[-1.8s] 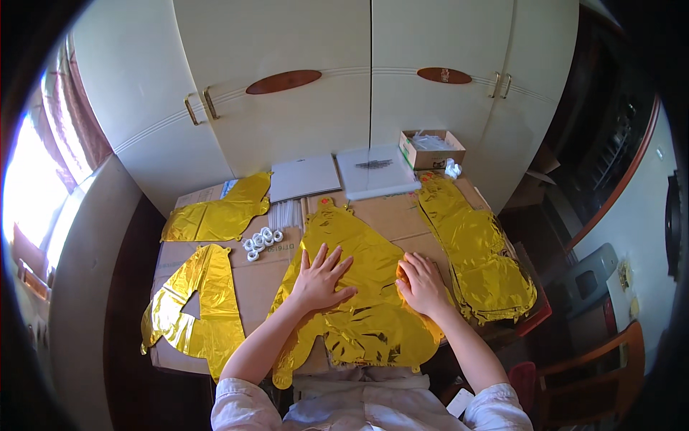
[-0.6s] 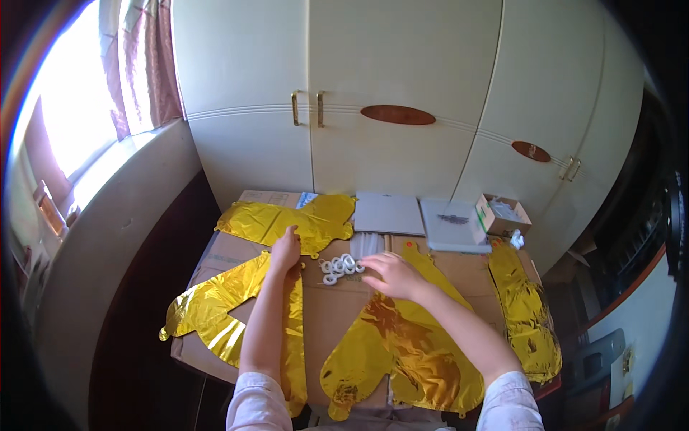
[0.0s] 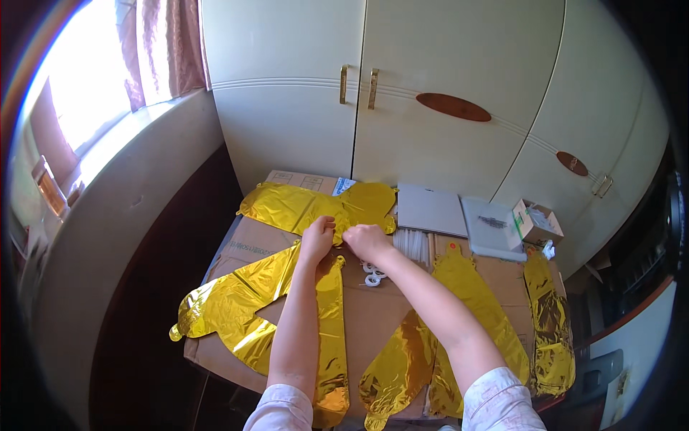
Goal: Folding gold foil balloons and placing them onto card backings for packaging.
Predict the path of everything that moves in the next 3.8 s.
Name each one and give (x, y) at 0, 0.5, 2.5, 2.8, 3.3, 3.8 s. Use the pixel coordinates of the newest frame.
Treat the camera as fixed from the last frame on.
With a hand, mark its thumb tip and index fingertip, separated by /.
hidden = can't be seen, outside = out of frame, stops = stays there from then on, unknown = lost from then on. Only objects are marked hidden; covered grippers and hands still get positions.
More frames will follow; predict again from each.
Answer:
left hand: (328, 227)/(331, 218) (326, 223)/(324, 223) (335, 229)/(335, 225) (336, 225)/(331, 225) (338, 225)/(332, 226) (325, 212)/(323, 215)
right hand: (348, 241)/(350, 240) (344, 234)/(349, 223) (351, 227)/(357, 223) (348, 224)/(352, 218) (351, 218)/(356, 215) (344, 247)/(352, 216)

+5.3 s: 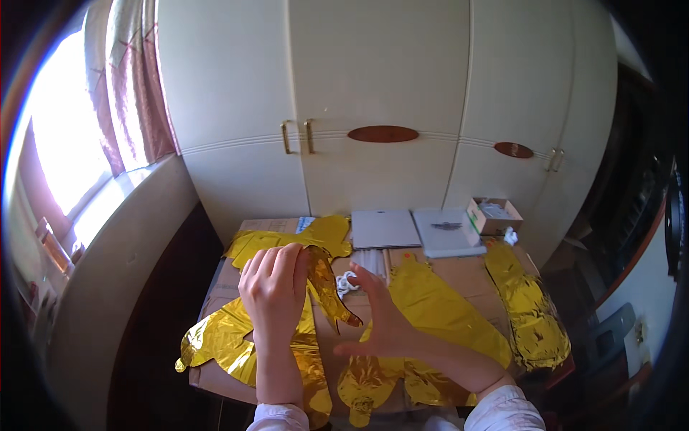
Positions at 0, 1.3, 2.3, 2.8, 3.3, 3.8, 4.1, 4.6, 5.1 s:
gold foil balloon with side arm: (314, 275) (459, 324) (440, 340) (436, 341) (440, 340) (434, 339) stops
left hand: (301, 249)/(296, 249) (403, 272)/(409, 259) (420, 332)/(416, 306) (416, 332)/(412, 309) (405, 326)/(408, 309) (414, 333)/(410, 308) unknown
right hand: (339, 345)/(353, 267) (505, 367)/(501, 364) (472, 395)/(468, 391) (471, 397)/(468, 392) (478, 358)/(482, 347) (458, 317)/(468, 301) (461, 314)/(465, 305) (465, 313)/(458, 308) (446, 331)/(442, 314)

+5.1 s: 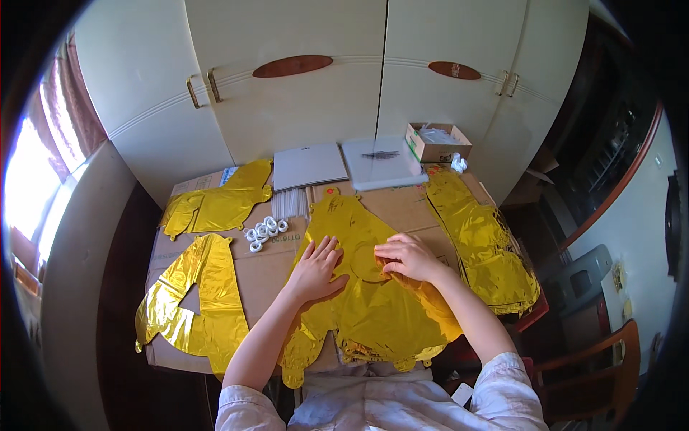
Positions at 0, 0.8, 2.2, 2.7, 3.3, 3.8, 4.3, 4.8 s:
gold foil balloon with side arm: (366, 286) (371, 295) (374, 304) (375, 304) (374, 304) (363, 305) stops
right hand: (383, 272)/(377, 253) (386, 284)/(372, 240) (442, 345)/(442, 337) (442, 355)/(442, 348) (428, 347)/(428, 331) (390, 353)/(389, 337) (396, 355)/(406, 325) (390, 360)/(430, 323)

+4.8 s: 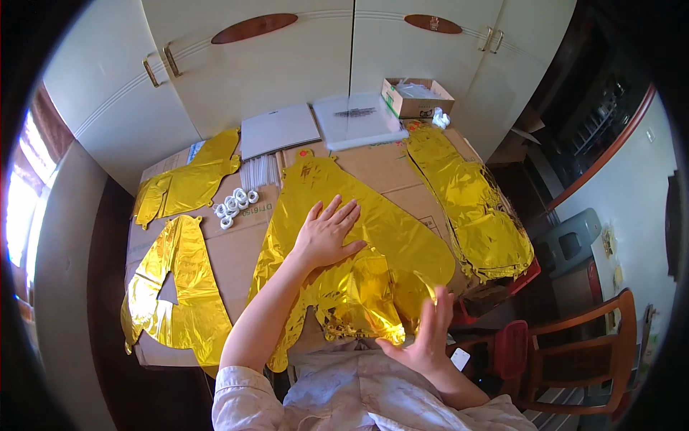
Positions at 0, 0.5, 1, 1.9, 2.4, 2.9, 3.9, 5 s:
right hand: (380, 335)/(420, 293) (382, 323)/(374, 302) (373, 333)/(379, 296) (374, 300)/(377, 268) (371, 301)/(367, 271) (368, 305)/(365, 274) (365, 316)/(355, 283) (384, 283)/(384, 269)

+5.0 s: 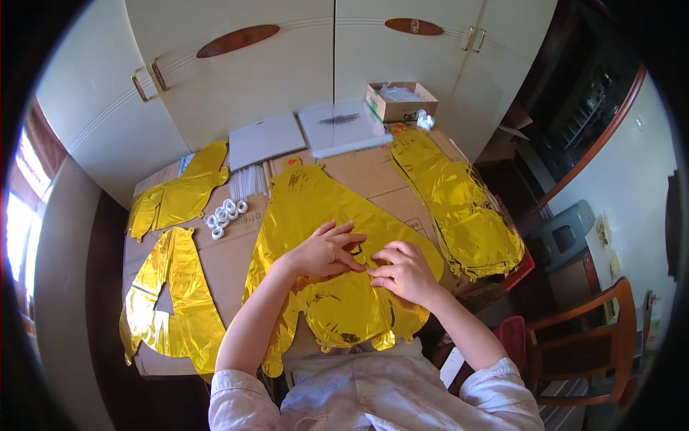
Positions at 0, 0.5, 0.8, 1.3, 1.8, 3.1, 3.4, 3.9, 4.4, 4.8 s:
left hand: (347, 270)/(362, 270) (346, 271)/(362, 270) (347, 272)/(363, 272) (346, 272)/(361, 272) (345, 273)/(361, 272) (345, 274)/(361, 272) (351, 276)/(359, 269) (355, 314)/(371, 300) (356, 316)/(372, 300) (355, 316)/(373, 293)
right hand: (374, 286)/(373, 273) (387, 321)/(373, 272) (401, 322)/(416, 285) (401, 334)/(407, 325) (386, 328)/(383, 313) (376, 315)/(370, 291) (378, 321)/(367, 284) (376, 321)/(372, 279) (390, 332)/(383, 320) (390, 332)/(384, 330)

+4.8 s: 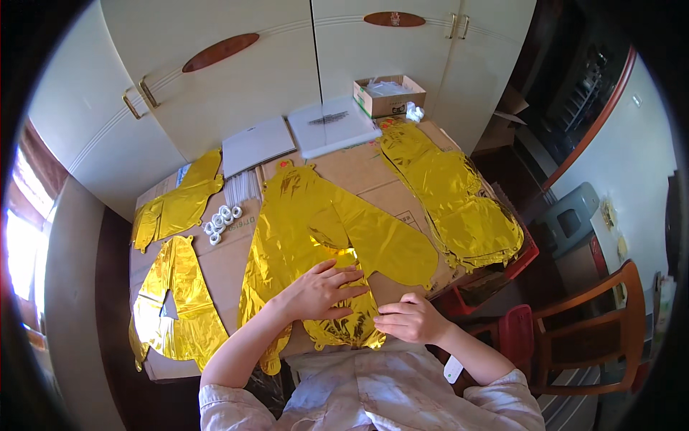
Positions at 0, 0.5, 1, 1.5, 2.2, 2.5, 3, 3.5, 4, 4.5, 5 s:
gold foil letter A balloon: (357, 235) (357, 235) (357, 235) (357, 235) (357, 235) (349, 232) (348, 229) (325, 242) (317, 247) stops
left hand: (350, 312)/(367, 288) (350, 312)/(366, 282) (348, 288)/(359, 262) (333, 271)/(337, 248) (333, 276)/(334, 250) (336, 277)/(336, 251) (333, 275)/(333, 249) (329, 273)/(329, 249) (316, 258)/(308, 257) (311, 265)/(302, 259) (308, 265)/(299, 260)
right hand: (387, 327)/(380, 326) (390, 332)/(384, 330) (387, 291)/(377, 282) (346, 235)/(338, 221) (350, 244)/(344, 205) (407, 257)/(416, 227) (408, 258)/(419, 237) (361, 289)/(364, 280) (322, 306)/(321, 297) (358, 300)/(353, 260) (357, 305)/(353, 265)

